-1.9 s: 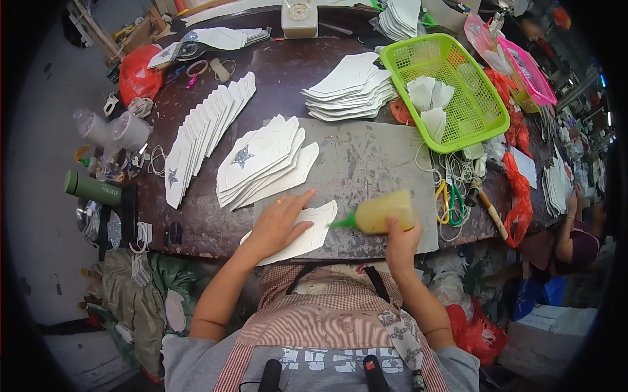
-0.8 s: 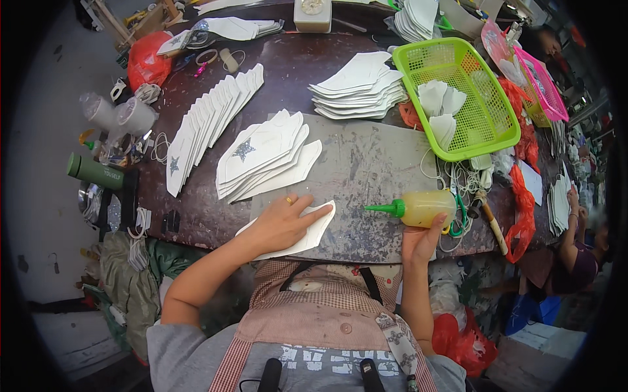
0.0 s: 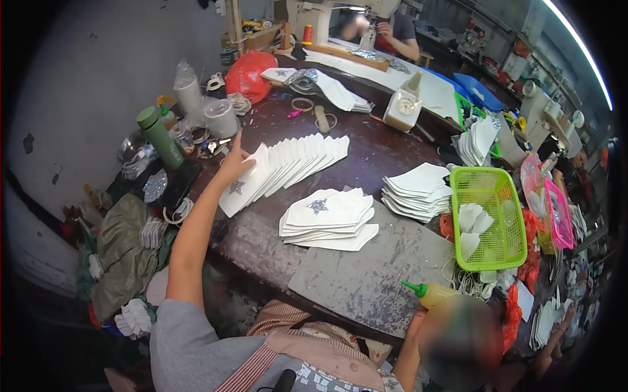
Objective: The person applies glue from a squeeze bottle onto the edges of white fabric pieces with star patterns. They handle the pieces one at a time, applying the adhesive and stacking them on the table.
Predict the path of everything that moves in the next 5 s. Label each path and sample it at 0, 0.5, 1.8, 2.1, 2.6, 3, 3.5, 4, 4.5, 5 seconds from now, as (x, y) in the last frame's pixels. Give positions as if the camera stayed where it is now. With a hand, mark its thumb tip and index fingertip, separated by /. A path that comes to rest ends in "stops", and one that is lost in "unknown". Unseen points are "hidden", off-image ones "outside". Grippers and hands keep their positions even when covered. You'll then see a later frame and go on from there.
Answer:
yellow glue squeeze bottle with green nozzle: (437, 296) (435, 299) (420, 285) (411, 278) (403, 294) (396, 300) (412, 305) (434, 293) (431, 296) (415, 294)
white fabric piece with star: (325, 206) (325, 206) (322, 284) (322, 284) (322, 285) (322, 284) (321, 284) (237, 189) stops
white fabric piece with star: hidden hidden (322, 209) (322, 209) (322, 209) (322, 209) (322, 209) (322, 209) (316, 210) (318, 291)
left hand: (252, 161)/(236, 131) (258, 233)/(251, 228) (339, 283)/(350, 277) (342, 292)/(350, 279) (342, 289)/(350, 279) (341, 284)/(350, 279) (332, 275)/(344, 263) (243, 165)/(243, 156) (355, 213)/(351, 197) (344, 289)/(352, 281)
right hand: (453, 306)/(449, 291) (449, 307)/(446, 293) (433, 288)/(433, 281) (422, 278)/(421, 273) (410, 295)/(414, 290) (402, 302)/(408, 298) (430, 308)/(425, 296) (449, 301)/(444, 286) (448, 304)/(445, 289) (428, 297)/(429, 288)

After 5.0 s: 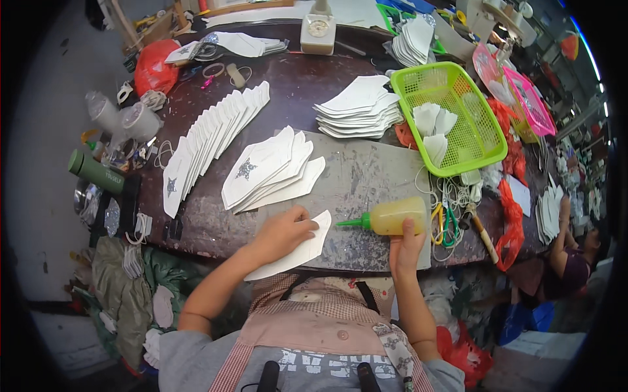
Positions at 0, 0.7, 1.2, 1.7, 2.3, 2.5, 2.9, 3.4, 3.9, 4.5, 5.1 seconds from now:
yellow glue squeeze bottle with green nozzle: (394, 218) (380, 214) (369, 234) (415, 219) (412, 213) (412, 218) (421, 219) (382, 201) (380, 217) (373, 229) (417, 214)
white fabric piece with star: (290, 249) (291, 247) (291, 246) (222, 212) (176, 182) (176, 182) (176, 182) (176, 182) (176, 182) (176, 182) hidden
white fabric piece with star: (257, 167) (257, 167) (257, 167) (257, 167) (257, 167) (256, 164) (279, 212) (293, 241) (292, 241) (291, 239) (178, 197)
left hand: (312, 238)/(317, 227) (313, 237)/(312, 224) (312, 237)/(311, 224) (205, 192)/(196, 181) (283, 148)/(277, 131) (289, 148)/(278, 133) (296, 196)/(296, 183) (317, 234)/(320, 221) (310, 229)/(318, 219) (309, 226)/(320, 218) (162, 174)/(149, 165)
right hand: (408, 218)/(407, 207) (387, 214)/(391, 207) (376, 231)/(382, 222) (433, 220)/(425, 206) (428, 218)/(424, 205) (431, 221)/(426, 206) (440, 224)/(429, 208) (393, 199)/(394, 193) (386, 216)/(392, 209) (377, 231)/(384, 221) (434, 218)/(428, 202)

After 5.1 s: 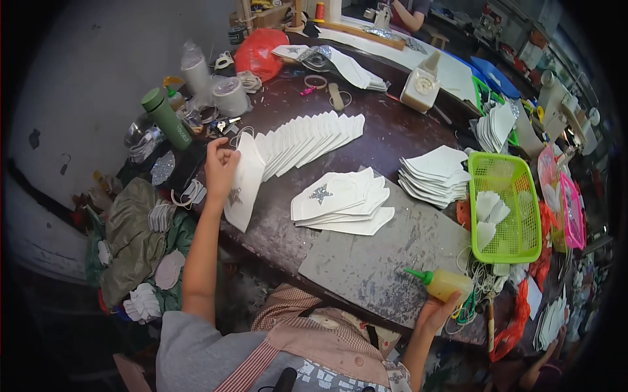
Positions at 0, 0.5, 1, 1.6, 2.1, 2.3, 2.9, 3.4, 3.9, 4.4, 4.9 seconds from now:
yellow glue squeeze bottle with green nozzle: (446, 285) (443, 283) (448, 287) (425, 268) (423, 269) (407, 284) (406, 286) (445, 282) (442, 282) (445, 284) (427, 270)
white fabric piece with star: (328, 193) (328, 193) (341, 197) (329, 264) (329, 266) (329, 266) (330, 264) (240, 185) (237, 179) stops
white fabric piece with star: hidden hidden hidden (328, 194) (328, 194) (328, 194) (328, 194) (328, 194) (328, 194) (339, 196) (328, 274)
left hand: (237, 156)/(228, 141) (358, 186)/(363, 168) (358, 182)/(362, 170) (360, 266)/(368, 256) (362, 265)/(366, 257) (361, 267)/(364, 258) (361, 264)/(370, 252) (234, 155)/(224, 137) (303, 156)/(297, 133) (354, 188)/(359, 177) (356, 276)/(364, 263)
right hand: (460, 294)/(459, 278) (456, 292)/(456, 278) (463, 295)/(460, 280) (435, 270)/(436, 264) (431, 270)/(433, 265) (416, 285)/(421, 280) (411, 288)/(416, 282) (460, 292)/(457, 276) (456, 290)/(456, 276) (461, 293)/(457, 277) (437, 272)/(438, 267)

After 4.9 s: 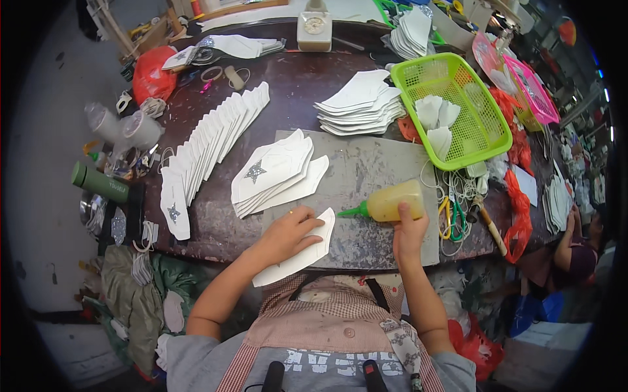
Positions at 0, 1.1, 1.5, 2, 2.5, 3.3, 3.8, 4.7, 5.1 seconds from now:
yellow glue squeeze bottle with green nozzle: (391, 203) (376, 231) (410, 220) (416, 214) (412, 213) (383, 201) (376, 231) (416, 206) (419, 203)
white fabric piece with star: (295, 250) (296, 250) (266, 239) (173, 201) (171, 209) (171, 209) (171, 209) (171, 209) hidden
white fabric piece with star: (266, 167) (266, 167) (266, 167) (266, 167) (262, 169) (296, 246) (295, 245) (278, 241) (176, 214)
left hand: (319, 241)/(321, 224) (319, 242)/(318, 226) (258, 224)/(241, 195) (167, 174)/(151, 168) (292, 155)/(285, 146) (315, 236)/(321, 223) (315, 235)/(320, 222) (277, 228)/(274, 207) (161, 197)/(145, 193)
right hand: (402, 201)/(402, 195) (382, 227)/(387, 216) (428, 219)/(421, 206) (433, 216)/(428, 200) (430, 216)/(425, 200) (392, 201)/(396, 193) (382, 231)/(389, 220) (432, 208)/(424, 195) (438, 206)/(429, 191)

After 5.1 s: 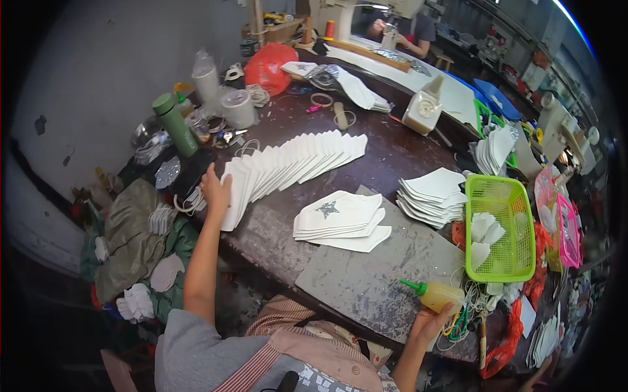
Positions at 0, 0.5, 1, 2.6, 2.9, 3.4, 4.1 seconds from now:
yellow glue squeeze bottle with green nozzle: (439, 296) (437, 297) (421, 294) (393, 302) (440, 298) stops
white fabric piece with star: (337, 209) (334, 211) (325, 285) (324, 283) (271, 230) (229, 197) (236, 205)
white fabric piece with star: hidden hidden (335, 213) (335, 213) (335, 213) (335, 213) (339, 231)
left hand: (224, 177)/(211, 164) (363, 210)/(363, 193) (349, 282)/(359, 272) (347, 281)/(361, 269) (266, 210)/(258, 185) (241, 166)/(227, 150) (360, 230)/(367, 217)
right hand: (453, 304)/(451, 290) (452, 307)/(451, 292) (432, 298)/(433, 289) (398, 304)/(404, 297) (453, 305)/(453, 291) stops

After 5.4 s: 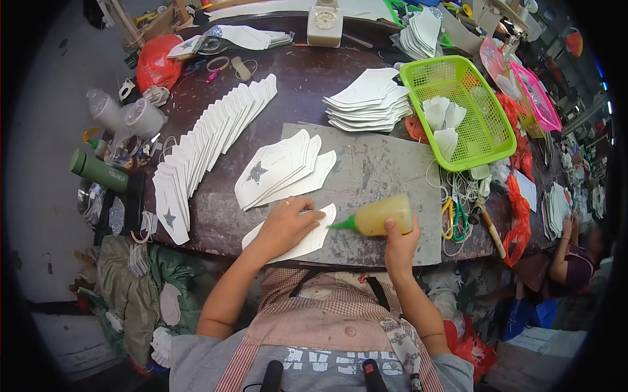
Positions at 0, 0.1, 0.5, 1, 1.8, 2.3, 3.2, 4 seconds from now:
yellow glue squeeze bottle with green nozzle: (380, 217) (387, 209) (375, 224) (422, 203) (416, 205) (411, 206) (382, 197) (376, 218)
white fabric piece with star: (293, 234) (294, 235) (293, 235) (192, 224) (170, 216) stops
white fabric piece with star: (269, 168) (269, 168) (269, 168) (269, 168) (271, 168) (293, 242) stops
left hand: (316, 226)/(320, 217) (316, 226)/(321, 218) (316, 226)/(321, 218) (167, 203)/(144, 188) (298, 155)/(286, 136) (316, 233)/(318, 217) (316, 233)/(315, 221) (315, 232)/(318, 214)
right hand: (388, 218)/(394, 208) (391, 214)/(397, 204) (382, 224)/(388, 212) (440, 206)/(432, 191) (433, 209)/(427, 195) (429, 206)/(422, 195) (392, 197)/(395, 188) (382, 220)/(386, 210)

